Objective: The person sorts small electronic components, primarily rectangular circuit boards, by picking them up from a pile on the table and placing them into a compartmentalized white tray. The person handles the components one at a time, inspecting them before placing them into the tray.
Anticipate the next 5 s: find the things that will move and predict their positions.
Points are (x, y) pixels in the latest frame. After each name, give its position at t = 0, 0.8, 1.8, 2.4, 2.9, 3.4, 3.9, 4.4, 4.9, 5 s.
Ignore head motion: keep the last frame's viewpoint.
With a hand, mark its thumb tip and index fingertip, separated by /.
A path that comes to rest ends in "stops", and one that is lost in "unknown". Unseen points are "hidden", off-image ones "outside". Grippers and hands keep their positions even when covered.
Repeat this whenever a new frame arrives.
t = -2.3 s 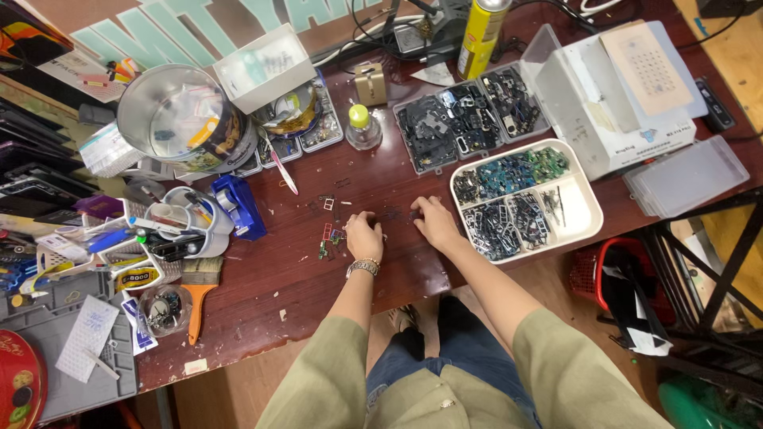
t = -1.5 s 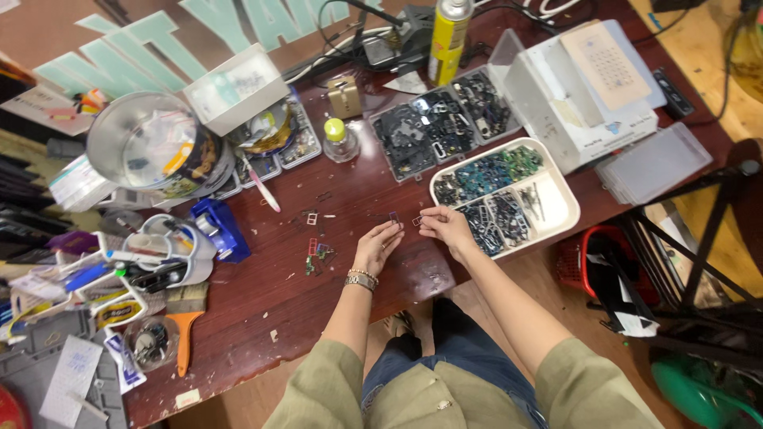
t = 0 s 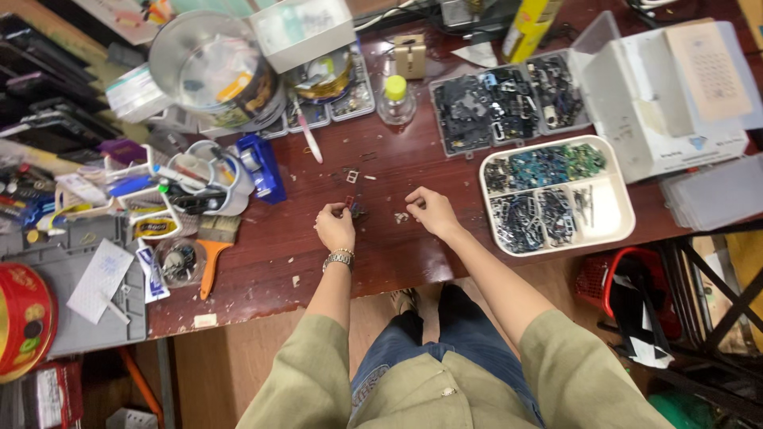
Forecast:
blue SIM tray: (356, 210) (369, 195) stops
small silver strip: (370, 178) (370, 178) (370, 178) (370, 178) (370, 178) (372, 169) (377, 174) (384, 177) (391, 180) (406, 180)
small green circuit board: hidden (355, 199) (553, 165) hidden hidden hidden hidden hidden hidden hidden
small green circuit board: hidden hidden (555, 164) (605, 142) hidden hidden hidden hidden hidden hidden
left hand: (347, 209)/(343, 208) (355, 202)/(353, 198) (545, 166)/(545, 161) (566, 156)/(567, 151) (432, 166)/(436, 168) (357, 187)/(357, 187) (373, 176)/(370, 175) (376, 175)/(370, 169) (395, 179)/(390, 179) (408, 177)/(407, 177)
right hand: (410, 207)/(410, 201) (372, 203)/(379, 196) (558, 169)/(560, 166) (602, 148)/(608, 137) (455, 171)/(456, 164) (378, 175)/(380, 168) (381, 174)/(387, 173) (399, 179)/(403, 173) (398, 176)/(395, 177) (412, 174)/(410, 175)

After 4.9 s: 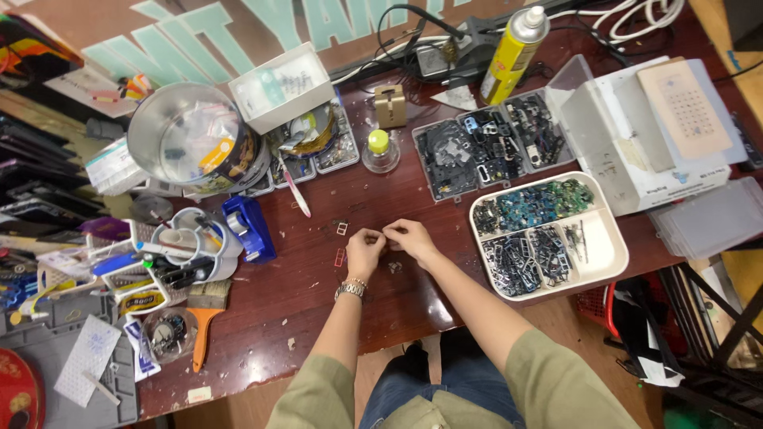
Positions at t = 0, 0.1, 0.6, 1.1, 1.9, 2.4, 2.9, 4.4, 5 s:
small silver strip: (381, 232) (396, 231) (521, 231) (599, 226) hidden hidden hidden hidden hidden
left hand: (385, 234)/(381, 234) (398, 232)/(397, 232) (519, 236)/(516, 229) (576, 238)/(575, 235) (391, 237)/(394, 234) (354, 255)/(351, 253) (383, 249)/(376, 245) (436, 238)/(435, 235) (415, 233)/(414, 223)
right hand: (388, 231)/(385, 231) (402, 228)/(399, 228) (530, 237)/(533, 231) (603, 239)/(600, 238) (421, 256)/(419, 246) (401, 262)/(405, 253) (410, 246)/(412, 240) (463, 250)/(466, 239) (435, 246)/(440, 243)

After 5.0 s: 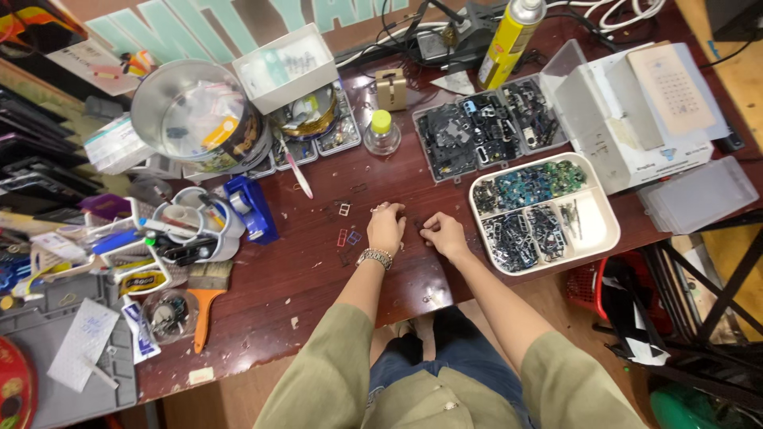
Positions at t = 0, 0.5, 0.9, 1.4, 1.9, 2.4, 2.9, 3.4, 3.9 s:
red SIM tray: (342, 237) (342, 237) (342, 237) (342, 237) (342, 237) (342, 237) (342, 237) (338, 241) (423, 212)
small black bracket: (424, 228) (431, 213) (474, 204) (530, 218) hidden hidden hidden hidden hidden
left hand: (403, 219)/(402, 209) (420, 215)/(417, 211) (465, 208)/(466, 203) (489, 209)/(491, 207) (373, 223)/(374, 219) (317, 259)/(315, 258) (338, 262)/(330, 261) (338, 243)/(332, 241) (417, 223)/(416, 219)
right hand: (422, 232)/(427, 229) (431, 216)/(433, 213) (473, 212)/(473, 210) (525, 227)/(535, 211) (408, 235)/(406, 224) (362, 264)/(362, 256) (352, 256)/(356, 250) (365, 241)/(365, 238) (426, 223)/(425, 212)

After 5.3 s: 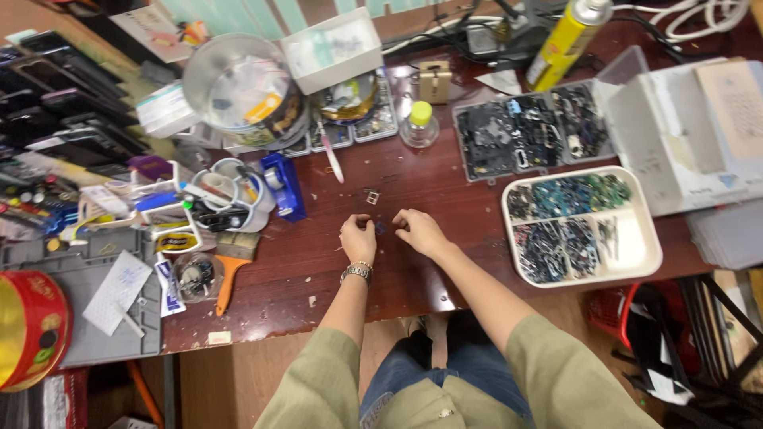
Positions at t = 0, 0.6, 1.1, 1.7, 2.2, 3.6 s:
blue SIM tray: (381, 228) (402, 213) (421, 200) (536, 217) hidden hidden
silver SIM tray: (372, 198) (368, 196) (414, 204) (528, 219) hidden hidden
left hand: (370, 220)/(367, 218) (368, 201)/(359, 197) (414, 201)/(413, 198) (534, 220)/(536, 214) (544, 252)/(565, 244) (444, 212)/(445, 203)
right hand: (397, 232)/(397, 222) (381, 216)/(386, 213) (424, 202)/(420, 196) (549, 224)/(547, 219) (587, 244)/(590, 235) (470, 223)/(471, 214)

